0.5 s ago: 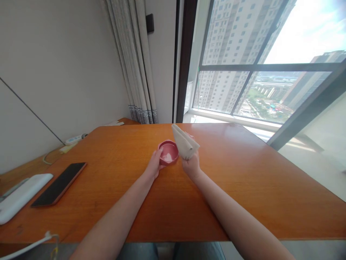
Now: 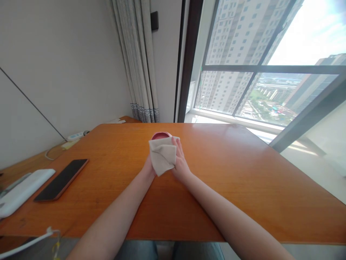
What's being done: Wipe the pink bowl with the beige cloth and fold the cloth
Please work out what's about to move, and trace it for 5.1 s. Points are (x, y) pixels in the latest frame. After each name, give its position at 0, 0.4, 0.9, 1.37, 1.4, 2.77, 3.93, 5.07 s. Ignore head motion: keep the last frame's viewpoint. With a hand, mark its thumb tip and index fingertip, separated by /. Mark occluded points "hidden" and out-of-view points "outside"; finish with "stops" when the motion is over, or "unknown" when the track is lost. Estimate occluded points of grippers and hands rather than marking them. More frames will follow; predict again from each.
pink bowl: (170, 152) (171, 152) (171, 152) (168, 147) (169, 148) (174, 158) (174, 156) (166, 148)
beige cloth: (163, 155) (181, 148) (181, 147) hidden hidden (178, 148) (181, 146) (180, 143)
right hand: (167, 161)/(163, 150) (181, 148)/(178, 138) (181, 149)/(179, 144) unknown

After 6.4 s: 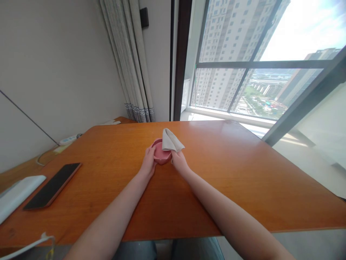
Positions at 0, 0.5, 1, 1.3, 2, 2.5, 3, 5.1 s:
pink bowl: (161, 152) (164, 153) (169, 157) (159, 148) (165, 149) (168, 155) (166, 149) (166, 151)
left hand: (158, 145)/(158, 143) (160, 146)/(161, 143) (164, 146)/(166, 145) (157, 144)/(159, 141) (163, 146)/(164, 142) (161, 144)/(166, 143) (162, 146)/(161, 142) (162, 146)/(162, 146)
right hand: (171, 147)/(169, 141) (172, 146)/(169, 142) (176, 144)/(171, 141) (171, 147)/(168, 141) (175, 145)/(174, 139) (175, 143)/(171, 139) (175, 144)/(172, 141) (178, 142)/(175, 140)

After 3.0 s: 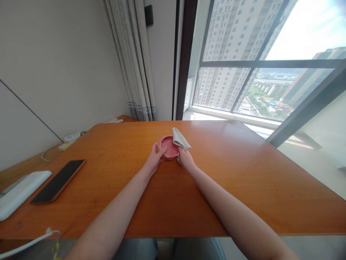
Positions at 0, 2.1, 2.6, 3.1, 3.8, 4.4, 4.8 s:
pink bowl: (169, 148) (168, 150) (171, 148) (167, 146) (160, 143) (171, 149) (213, 138)
beige cloth: (180, 139) (181, 140) (182, 141) (182, 143) (178, 152) (177, 163) (177, 163)
left hand: (165, 145)/(163, 141) (165, 146)/(165, 145) (165, 145)/(167, 148) (166, 149)/(162, 144) (151, 142)/(156, 141) unknown

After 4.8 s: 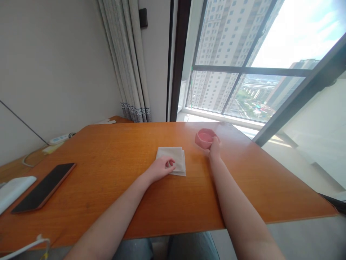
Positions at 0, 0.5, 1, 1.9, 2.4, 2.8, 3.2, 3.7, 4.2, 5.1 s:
pink bowl: (205, 139) (216, 143) stops
beige cloth: (172, 160) (172, 160) (172, 160) (165, 155) (167, 149) (164, 148) (163, 150) (165, 152) (164, 154) (163, 155)
left hand: (175, 168)/(175, 166) (174, 170)/(174, 169) (173, 164)/(172, 165) (156, 151)/(156, 152) (138, 147)/(134, 144) (161, 159)/(162, 154) (154, 159)/(156, 158) (157, 160)/(156, 161) (164, 157)/(162, 154) (144, 153)/(139, 154)
right hand: (213, 137)/(211, 136) (224, 141)/(223, 141) (227, 144)/(224, 143) (173, 148)/(172, 143) (175, 152)/(178, 146) (170, 158)/(168, 153) (180, 154)/(178, 154) (172, 157)/(178, 161) (169, 157)/(171, 149) (175, 151)/(184, 145)

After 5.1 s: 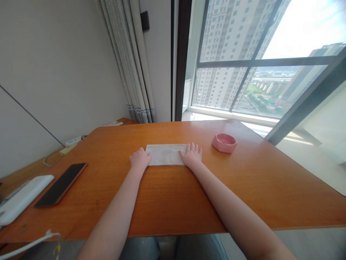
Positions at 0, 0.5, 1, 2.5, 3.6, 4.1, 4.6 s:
beige cloth: (167, 155) (165, 151) (162, 148) (173, 155) (244, 171) stops
left hand: (149, 153)/(144, 153) (148, 153)/(145, 144) (166, 155)/(168, 152) (158, 149)/(156, 145) (164, 156)/(166, 150) (169, 160)/(172, 158) (169, 160)/(173, 158)
right hand: (180, 150)/(189, 144) (178, 150)/(185, 142) (170, 155)/(168, 152) (175, 158)/(176, 154) (173, 156)/(172, 148) (170, 155)/(165, 154) (170, 155)/(165, 154)

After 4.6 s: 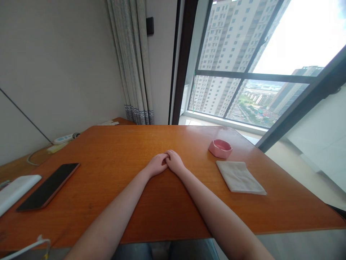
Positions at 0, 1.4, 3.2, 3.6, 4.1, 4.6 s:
pink bowl: (220, 149) (173, 150) (107, 150) stops
beige cloth: (240, 177) (240, 177) (200, 173) (156, 176) (95, 181) (93, 182)
left hand: (168, 163)/(171, 161) (172, 162)/(173, 150) (180, 176)/(184, 178) (164, 183)/(163, 174) (109, 176)/(105, 172) (173, 155)/(173, 155)
right hand: (168, 158)/(163, 157) (170, 158)/(173, 159) (188, 158)/(188, 157) (183, 153)/(180, 149) (179, 157)/(175, 152) (176, 157)/(172, 152)

